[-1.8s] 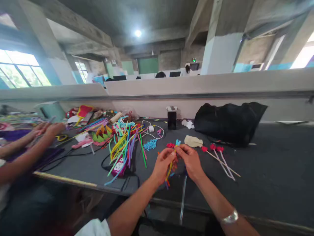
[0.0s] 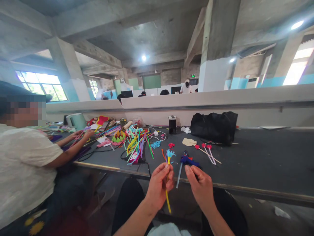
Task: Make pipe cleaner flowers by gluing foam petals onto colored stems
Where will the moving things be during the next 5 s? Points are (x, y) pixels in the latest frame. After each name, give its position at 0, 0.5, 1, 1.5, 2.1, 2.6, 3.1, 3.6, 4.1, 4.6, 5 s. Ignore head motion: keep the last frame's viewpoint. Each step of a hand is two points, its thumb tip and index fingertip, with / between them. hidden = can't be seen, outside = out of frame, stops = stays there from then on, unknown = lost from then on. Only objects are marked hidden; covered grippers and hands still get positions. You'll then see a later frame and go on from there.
yellow pipe cleaner flower with blue petals: (167, 181) (162, 177) (160, 185) (159, 193) (164, 196) (168, 195) (169, 196) (173, 188) (180, 197) stops
left hand: (169, 166)/(171, 170) (165, 163)/(167, 167) (162, 167)/(165, 171) (163, 176)/(166, 182) (168, 182)/(170, 186) (170, 178)/(173, 183) (171, 178)/(172, 180) (174, 180)/(170, 177) (176, 180)/(171, 170) (170, 172)/(178, 170) (173, 174)/(177, 171)
right hand: (187, 168)/(196, 183) (192, 179)/(190, 181) (196, 189)/(200, 202) (190, 193)/(190, 188) (173, 184)/(172, 181) (178, 183)/(176, 179) (179, 183)/(177, 178) (177, 189)/(179, 179) (178, 189)/(176, 186) (179, 191)/(176, 191) (180, 191)/(178, 190)

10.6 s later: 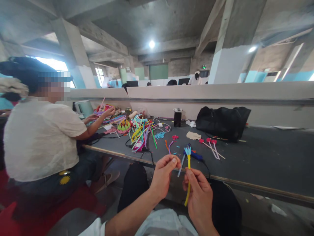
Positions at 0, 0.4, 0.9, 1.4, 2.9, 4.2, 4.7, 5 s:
yellow pipe cleaner flower with blue petals: (189, 176) (189, 176) (188, 179) (188, 180) (187, 180) (200, 175) (201, 162) (197, 152)
left hand: (177, 160)/(179, 165) (174, 160)/(172, 168) (179, 162)/(178, 164) (177, 161)/(175, 169) (177, 158)/(176, 161) (124, 178)/(119, 184) unknown
right hand: (189, 171)/(188, 172) (189, 172)/(187, 174) (190, 173)/(186, 173) (189, 173)/(186, 177) (188, 173)/(186, 177) (201, 168)/(198, 169) (202, 156)/(198, 159) (197, 145)/(194, 149)

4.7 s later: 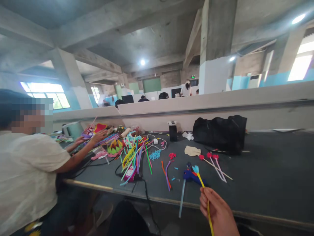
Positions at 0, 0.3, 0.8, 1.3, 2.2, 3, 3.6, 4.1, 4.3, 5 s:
yellow pipe cleaner flower with blue petals: (207, 199) (201, 184) (180, 163) (172, 157) (163, 165) (160, 167) (159, 167) (159, 168) (158, 167) (161, 169)
blue hot glue gun: (192, 178) (192, 178) (192, 178) (192, 178) (192, 178) (192, 178) (192, 178) (192, 178) (192, 178) (197, 161)
right hand: (207, 191)/(203, 193) (198, 175)/(196, 178) (180, 157)/(179, 159) (171, 152)/(171, 156) (166, 171)/(166, 177) (179, 154)/(178, 156) (177, 165)/(177, 166) (179, 164)/(178, 163) (194, 173)/(193, 169) (192, 165)/(192, 167)

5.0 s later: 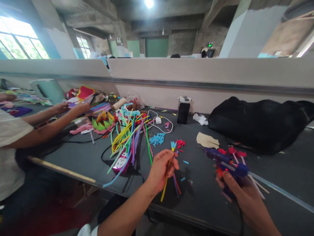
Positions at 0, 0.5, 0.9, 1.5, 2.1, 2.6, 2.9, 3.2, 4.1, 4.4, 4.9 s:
yellow pipe cleaner flower with blue petals: (168, 172) (171, 176) (172, 176) (172, 177) (172, 177) (172, 177) (172, 176) (171, 176) (165, 171) (165, 172) (167, 175)
blue hot glue gun: (228, 165) (212, 173) (208, 174) (208, 173) (207, 173) (207, 173) (206, 173) (206, 173) (211, 190) stops
left hand: (174, 152)/(176, 156) (180, 156)/(182, 162) (181, 157)/(182, 163) (181, 157)/(183, 163) (181, 157)/(183, 163) (180, 157)/(182, 163) (181, 157)/(182, 163) (180, 156)/(181, 162) (172, 151)/(173, 155) (173, 153)/(175, 157) (176, 156)/(178, 160)
right hand: (223, 174)/(217, 172) (210, 184)/(203, 182) (206, 185)/(201, 182) (206, 185)/(201, 181) (206, 185)/(203, 179) (207, 185)/(202, 179) (206, 184)/(202, 177) (206, 184)/(203, 178) (218, 186)/(217, 175) (192, 162)/(189, 161) (192, 163)/(191, 164)

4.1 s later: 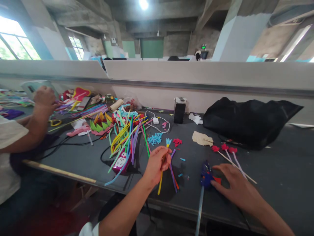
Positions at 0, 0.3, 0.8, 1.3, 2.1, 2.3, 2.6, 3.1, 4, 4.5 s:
yellow pipe cleaner flower with blue petals: (163, 167) (163, 168) (165, 170) (171, 174) (174, 177) stops
small blue foam petal: (183, 159) (183, 159) (187, 157) (189, 158) (188, 155) stops
left hand: (169, 148)/(170, 152) (170, 150)/(172, 154) (173, 152)/(175, 156) (180, 156)/(181, 161) (184, 160)/(185, 165) stops
right hand: (212, 178)/(211, 169) (188, 158)/(185, 158) (188, 159)/(187, 160) (192, 158)/(189, 156) (191, 159)/(190, 160) (192, 159)/(190, 159) (192, 159)/(190, 160) (192, 158)/(190, 160) (192, 158)/(190, 159) (195, 159)/(192, 155)

